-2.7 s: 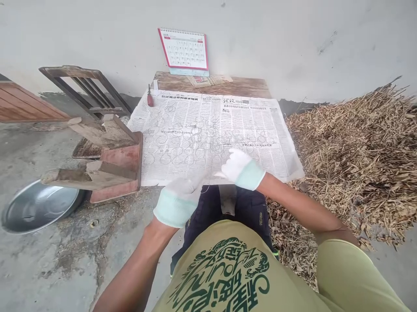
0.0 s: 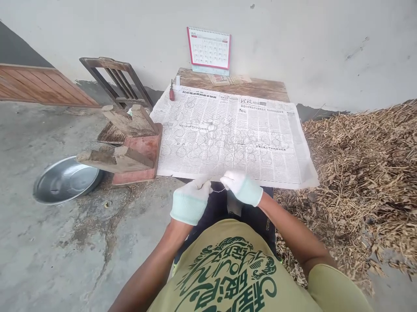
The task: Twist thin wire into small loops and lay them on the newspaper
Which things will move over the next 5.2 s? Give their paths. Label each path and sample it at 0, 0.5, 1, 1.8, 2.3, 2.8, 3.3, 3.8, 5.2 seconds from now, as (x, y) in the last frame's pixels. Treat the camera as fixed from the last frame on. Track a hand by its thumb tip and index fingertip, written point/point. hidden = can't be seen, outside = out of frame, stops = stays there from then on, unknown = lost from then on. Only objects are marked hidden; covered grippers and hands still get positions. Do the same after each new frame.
left hand: (208, 181)/(213, 180) (209, 176)/(212, 177) (214, 182)/(218, 180) (219, 185)/(219, 192) (218, 184)/(219, 192) unknown
right hand: (224, 182)/(227, 191) (222, 180)/(217, 186) (225, 184)/(219, 182) (224, 180)/(220, 179) (230, 174)/(222, 181) (236, 161)/(226, 183) (220, 182)/(217, 188) (221, 183)/(225, 195) (228, 197)/(226, 204)

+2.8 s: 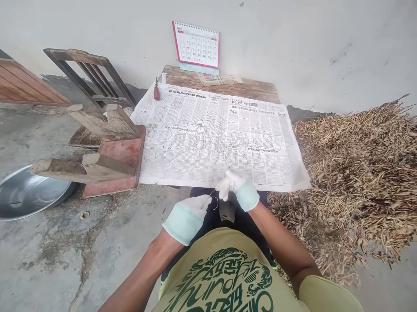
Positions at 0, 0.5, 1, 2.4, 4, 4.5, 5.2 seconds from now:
thin metal wire: (214, 200) (206, 194) (208, 197) hidden hidden hidden hidden
right hand: (227, 166)/(216, 190) (210, 190)/(208, 195) (211, 190)/(216, 203) (220, 203)/(218, 210) (222, 202)/(220, 208) (221, 203)/(223, 210) (243, 173)/(236, 173)

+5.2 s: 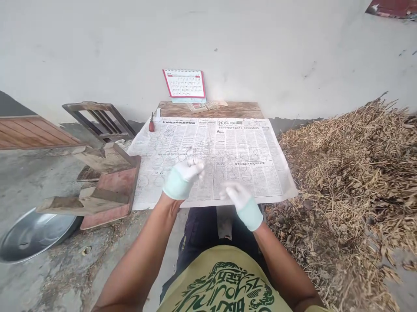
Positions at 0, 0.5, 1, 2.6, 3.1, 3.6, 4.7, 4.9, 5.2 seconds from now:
thin metal wire: (207, 173) (212, 196) (214, 200) (207, 207) (206, 210) (203, 214) (202, 211) (206, 213) (210, 219)
left hand: (207, 165)/(201, 176) (209, 180)/(208, 187) (210, 192)/(213, 187) (200, 203)/(203, 208) (200, 205)/(193, 221) (195, 208)/(198, 217) (197, 210)/(200, 208) (203, 211)/(204, 210) (208, 211)/(210, 218)
right hand: (225, 189)/(220, 189) (221, 196)/(221, 210) (220, 198)/(221, 212) (238, 170)/(231, 183) (212, 208)/(224, 208) (215, 195)/(232, 203) (206, 209)/(202, 219) (210, 214)/(212, 218) (218, 215)/(220, 218)

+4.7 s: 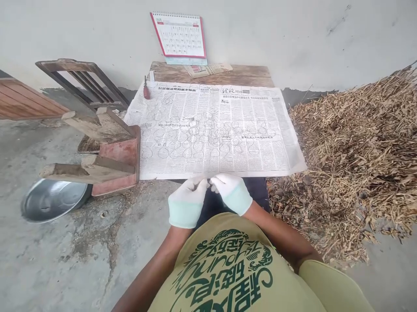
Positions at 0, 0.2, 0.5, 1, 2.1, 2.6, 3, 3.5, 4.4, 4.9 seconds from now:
thin metal wire: (209, 182) (213, 184) (218, 189) (216, 187) (217, 199) (215, 197) (216, 202) (211, 196) (203, 185) (209, 184)
left hand: (205, 181)/(208, 179) (211, 181)/(212, 181) (216, 182)/(217, 188) (210, 182)/(214, 185) (214, 192)/(216, 200) (213, 193)/(215, 201) (214, 194)/(215, 201) (211, 199)/(211, 206) (199, 184)/(205, 188) (202, 188)/(204, 178)
right hand: (213, 180)/(209, 189) (217, 185)/(219, 189) (225, 186)/(227, 189) (218, 182)/(217, 190) (217, 168)/(212, 177) (237, 157)/(223, 167) (209, 192)/(225, 186) (211, 183)/(229, 180) (212, 187)/(214, 198) (216, 184)/(219, 190)

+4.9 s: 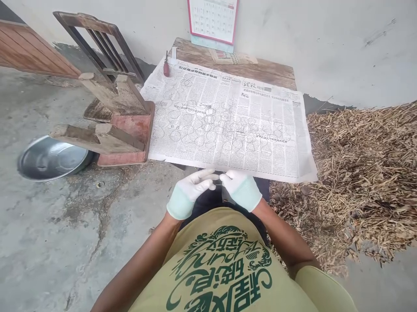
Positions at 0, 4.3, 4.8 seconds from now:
left hand: (212, 180)/(213, 170) (209, 84)/(202, 82) (214, 84)/(209, 81)
right hand: (224, 179)/(226, 185) (227, 189)/(227, 198) (228, 191)/(228, 200)

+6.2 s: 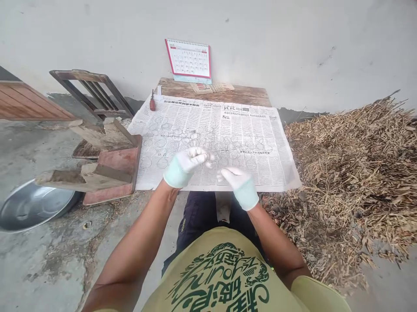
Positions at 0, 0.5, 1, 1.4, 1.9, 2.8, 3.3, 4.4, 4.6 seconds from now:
thin metal wire: (214, 163) (219, 173) (216, 178) (215, 183) (216, 185) (209, 208) (197, 210) (200, 207) (196, 204)
left hand: (209, 154)/(208, 161) (217, 170)/(217, 167) (212, 173)/(213, 177) (214, 177)/(215, 183) (213, 180)/(215, 186) (212, 201)/(208, 208) (199, 200)/(198, 207) (197, 195)/(195, 207) (193, 190)/(189, 207)
right hand: (222, 170)/(216, 173) (221, 176)/(222, 182) (222, 176)/(219, 180) (220, 182)/(219, 193) (220, 186)/(219, 197) (213, 192)/(220, 197) (221, 172)/(228, 171) (211, 186)/(225, 186) (216, 180)/(233, 183)

